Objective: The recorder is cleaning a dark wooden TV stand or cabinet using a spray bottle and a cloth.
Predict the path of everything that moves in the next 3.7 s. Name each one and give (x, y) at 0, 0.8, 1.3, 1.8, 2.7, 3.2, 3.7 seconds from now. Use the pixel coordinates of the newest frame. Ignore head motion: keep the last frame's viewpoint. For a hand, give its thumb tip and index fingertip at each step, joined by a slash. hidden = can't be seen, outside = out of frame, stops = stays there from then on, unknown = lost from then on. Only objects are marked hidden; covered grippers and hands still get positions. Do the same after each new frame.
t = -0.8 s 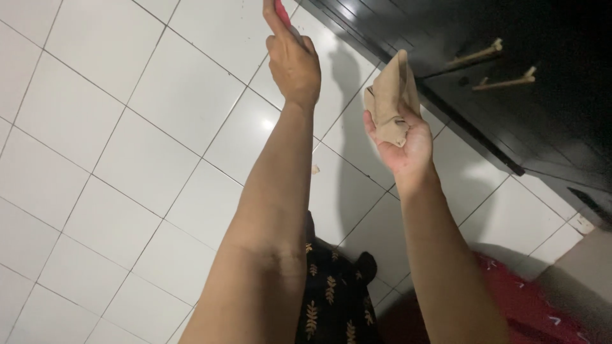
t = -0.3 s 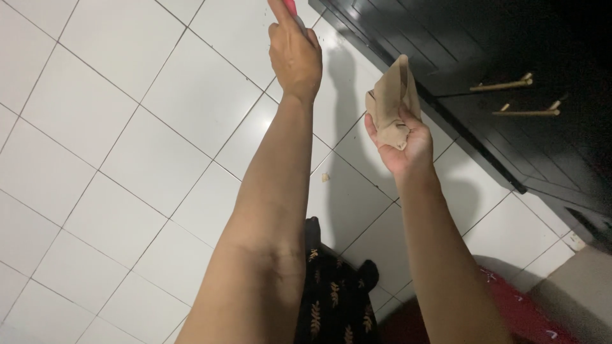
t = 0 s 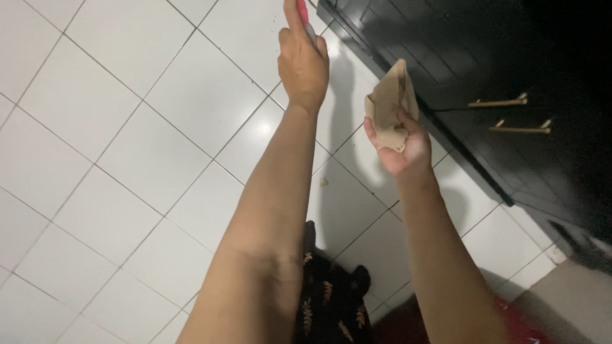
small pink spray bottle: (306, 21) (303, 20) outside outside (324, 13) (315, 5) (305, 14)
beige cloth: (392, 104) outside outside outside (374, 17) (354, 1) outside
left hand: (318, 43)/outside (311, 48)/outside (342, 8)/outside (351, 4)/outside (333, 38)/outside (320, 32)/outside (311, 34)/outside
right hand: (401, 108)/(397, 93) (421, 3)/outside outside outside (377, 38)/(367, 13) (368, 26)/outside outside

